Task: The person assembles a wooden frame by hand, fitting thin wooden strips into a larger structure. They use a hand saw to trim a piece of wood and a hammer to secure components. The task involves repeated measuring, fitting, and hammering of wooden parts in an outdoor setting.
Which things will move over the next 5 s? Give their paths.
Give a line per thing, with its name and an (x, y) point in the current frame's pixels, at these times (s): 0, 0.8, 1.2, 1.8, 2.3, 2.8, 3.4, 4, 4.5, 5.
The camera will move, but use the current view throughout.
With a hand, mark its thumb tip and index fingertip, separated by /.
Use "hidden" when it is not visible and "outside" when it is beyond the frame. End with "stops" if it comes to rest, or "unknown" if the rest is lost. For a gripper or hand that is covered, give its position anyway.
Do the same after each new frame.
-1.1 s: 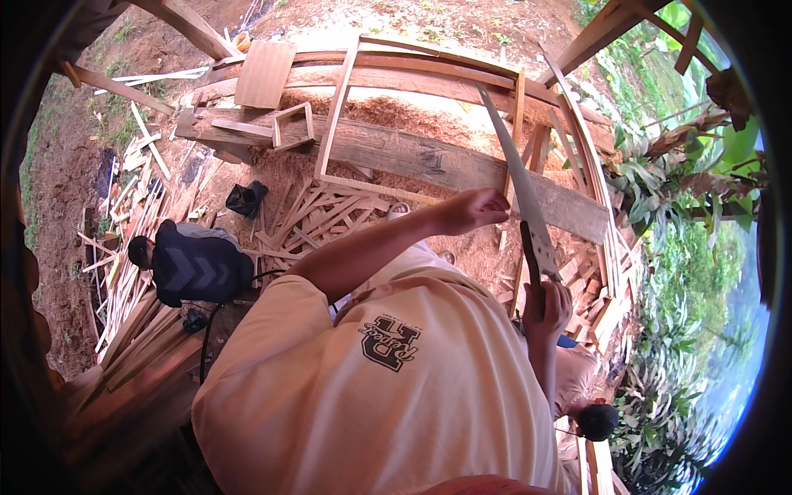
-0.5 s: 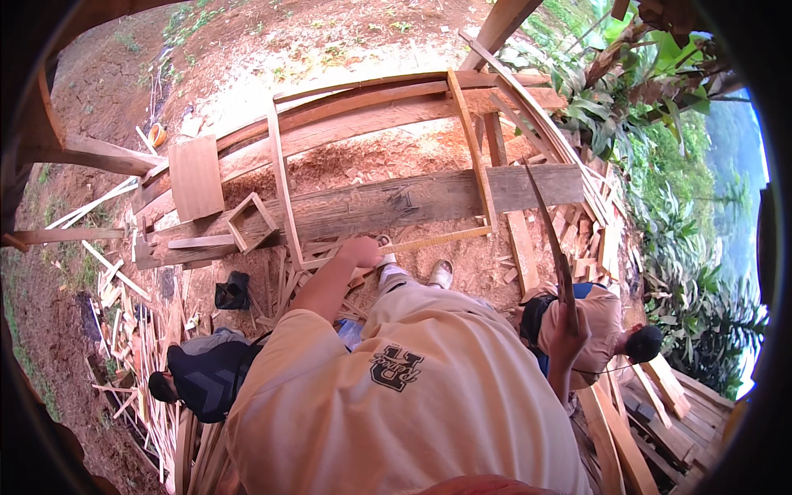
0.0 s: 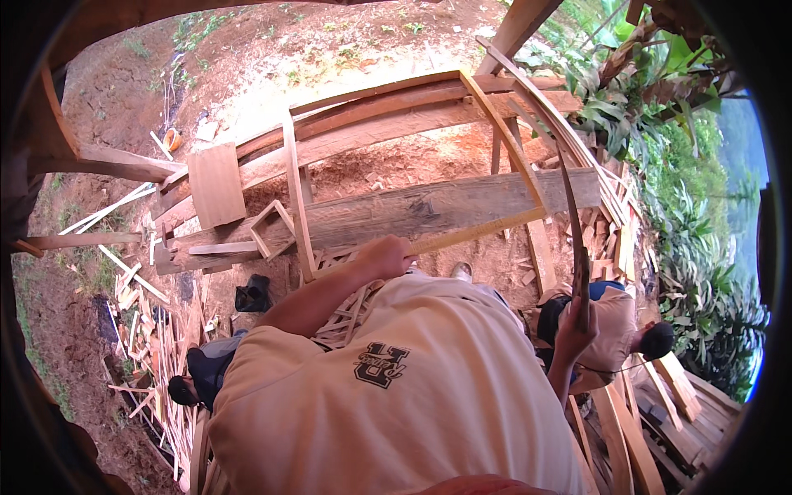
hand saw: (578, 241) (559, 174) (552, 157) (518, 157) (513, 156) (515, 155) (521, 147) (469, 158) (457, 157) (460, 163)
large rectangular wooden frame: (439, 241) (441, 172) (449, 165) (447, 170) stops
left hand: (413, 259)/(402, 256) (430, 199)/(418, 204) (444, 187)/(431, 191) (447, 188)/(436, 186) (445, 186)/(433, 182) (450, 178)/(428, 174) (450, 176)/(439, 179) (448, 179)/(438, 183) (450, 179)/(445, 186) (448, 182)/(446, 187)
right hand: (577, 298)/(576, 301) (586, 227)/(586, 237) (596, 192)/(597, 199) (578, 179)/(583, 188) (579, 180)/(586, 191) (575, 174)/(580, 184) (586, 175)/(592, 189) (501, 171)/(497, 176) (492, 171)/(488, 176) (495, 182)/(494, 185)

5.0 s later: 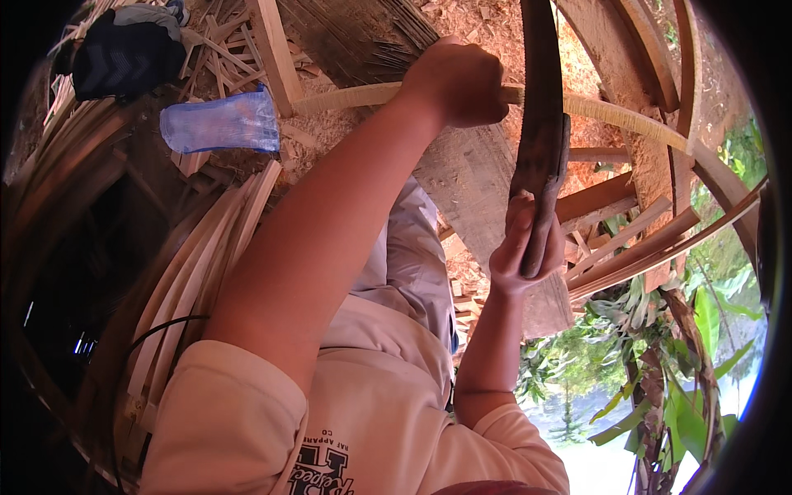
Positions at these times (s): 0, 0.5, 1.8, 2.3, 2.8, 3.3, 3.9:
hand saw: (542, 118) (523, 149) (548, 106) (539, 114) (547, 223) (546, 264) (537, 109)
large rectangular wooden frame: (510, 94) (509, 97) (514, 107) (513, 100) (512, 100) (507, 130) (503, 131)
left hand: (493, 98)/(481, 96) (491, 95)/(482, 94) (487, 108)/(476, 107) (487, 107)/(479, 103) (491, 108)/(479, 106) (495, 132)/(481, 117) (485, 137)/(478, 123)
right hand: (524, 208)/(518, 203) (505, 237)/(510, 223) (540, 201)/(534, 234) (528, 225)/(522, 240) (521, 345)/(514, 363) (506, 378)/(501, 408) (524, 203)/(523, 239)

